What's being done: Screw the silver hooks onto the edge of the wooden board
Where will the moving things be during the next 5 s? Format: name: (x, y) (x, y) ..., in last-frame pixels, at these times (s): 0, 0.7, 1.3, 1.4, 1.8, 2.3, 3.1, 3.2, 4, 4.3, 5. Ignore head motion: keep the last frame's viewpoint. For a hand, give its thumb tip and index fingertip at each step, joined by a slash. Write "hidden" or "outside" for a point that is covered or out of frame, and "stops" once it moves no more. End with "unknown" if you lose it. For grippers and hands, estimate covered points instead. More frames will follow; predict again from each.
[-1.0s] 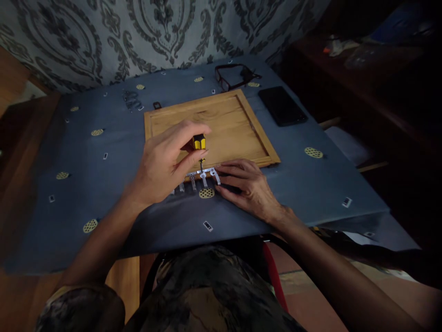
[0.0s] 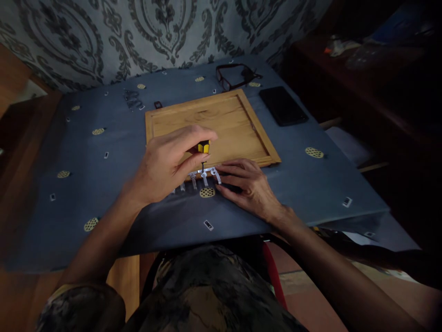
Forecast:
yellow and black screwdriver: (204, 155) (203, 154) (203, 154) (204, 154) (204, 154) (199, 150) (183, 148) (183, 148) (180, 152) (178, 151) (172, 156)
left hand: (206, 153)/(217, 142) (207, 150)/(216, 138) (207, 149)/(212, 141) (207, 150)/(212, 142) (208, 150)/(211, 142) (204, 144)/(207, 131) (187, 141)/(192, 131) (186, 141)/(192, 132) (186, 147)/(191, 138) (183, 145)/(189, 137) (176, 151)/(180, 140)

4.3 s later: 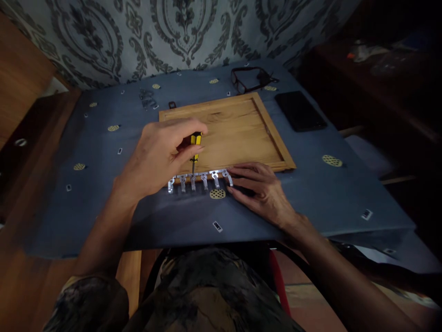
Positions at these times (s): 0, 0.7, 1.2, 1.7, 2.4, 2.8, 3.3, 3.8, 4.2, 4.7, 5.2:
yellow and black screwdriver: (195, 150) (189, 155) (190, 158) (189, 157) (186, 155) (164, 157) (167, 159) (170, 159) (172, 158) (171, 156) (182, 149)
left hand: (202, 145)/(207, 137) (194, 150)/(199, 140) (190, 151)/(207, 140) (192, 149)/(202, 139) (188, 150)/(195, 136) (167, 152)/(169, 137) (170, 154)/(173, 142) (174, 156)/(178, 144) (175, 154)/(183, 144) (173, 154)/(180, 141) (180, 146)/(167, 142)

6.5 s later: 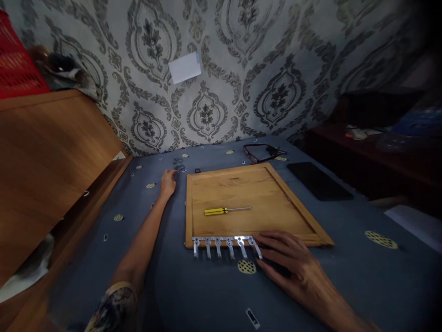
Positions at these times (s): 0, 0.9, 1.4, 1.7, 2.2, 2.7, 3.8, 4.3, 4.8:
small metal screw: hidden hidden hidden (166, 187) (212, 215) hidden hidden hidden hidden
left hand: (179, 174)/(176, 169) (179, 175)/(175, 171) (175, 180)/(171, 176) (170, 181)/(168, 179) (218, 209)/(218, 206) (248, 238)/(255, 243) (250, 240)/(257, 246) (250, 239)/(254, 244) (250, 239)/(250, 246)
right hand: (260, 256)/(248, 246) (259, 257)/(252, 252) (259, 259)/(252, 250) (259, 259)/(252, 250) (260, 260)/(253, 252) (261, 259)/(256, 253) stops

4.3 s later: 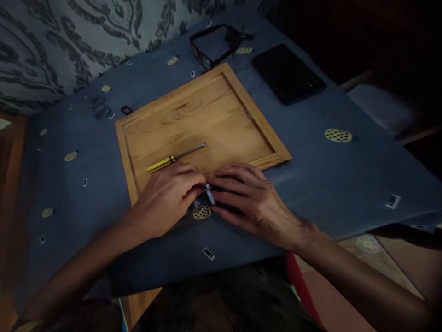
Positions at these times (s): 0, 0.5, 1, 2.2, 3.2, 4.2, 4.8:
left hand: (201, 186)/(205, 190) (201, 185)/(203, 192) (194, 182)/(196, 189) (204, 186)/(207, 192) (204, 186)/(208, 194) (165, 168)/(168, 158) (156, 165)/(153, 161)

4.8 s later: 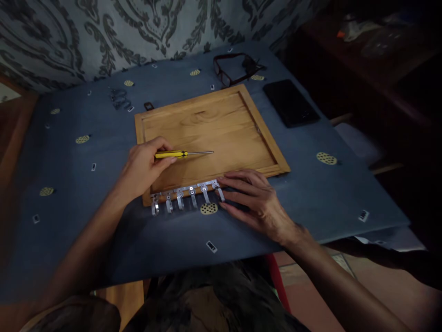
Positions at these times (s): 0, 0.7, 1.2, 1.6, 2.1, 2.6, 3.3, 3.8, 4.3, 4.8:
yellow and black screwdriver: (182, 154) (191, 173) (196, 176) (195, 175) (196, 176) (196, 176) (200, 174) (214, 172) (224, 172) (221, 175)
left hand: (175, 158)/(172, 154) (192, 175)/(193, 165) (199, 180)/(199, 167) (195, 178)/(198, 166) (196, 178)/(198, 168) (200, 181)/(198, 168) (205, 179)/(211, 166) (229, 170)/(231, 157) (233, 173)/(242, 158) (229, 173)/(244, 161)

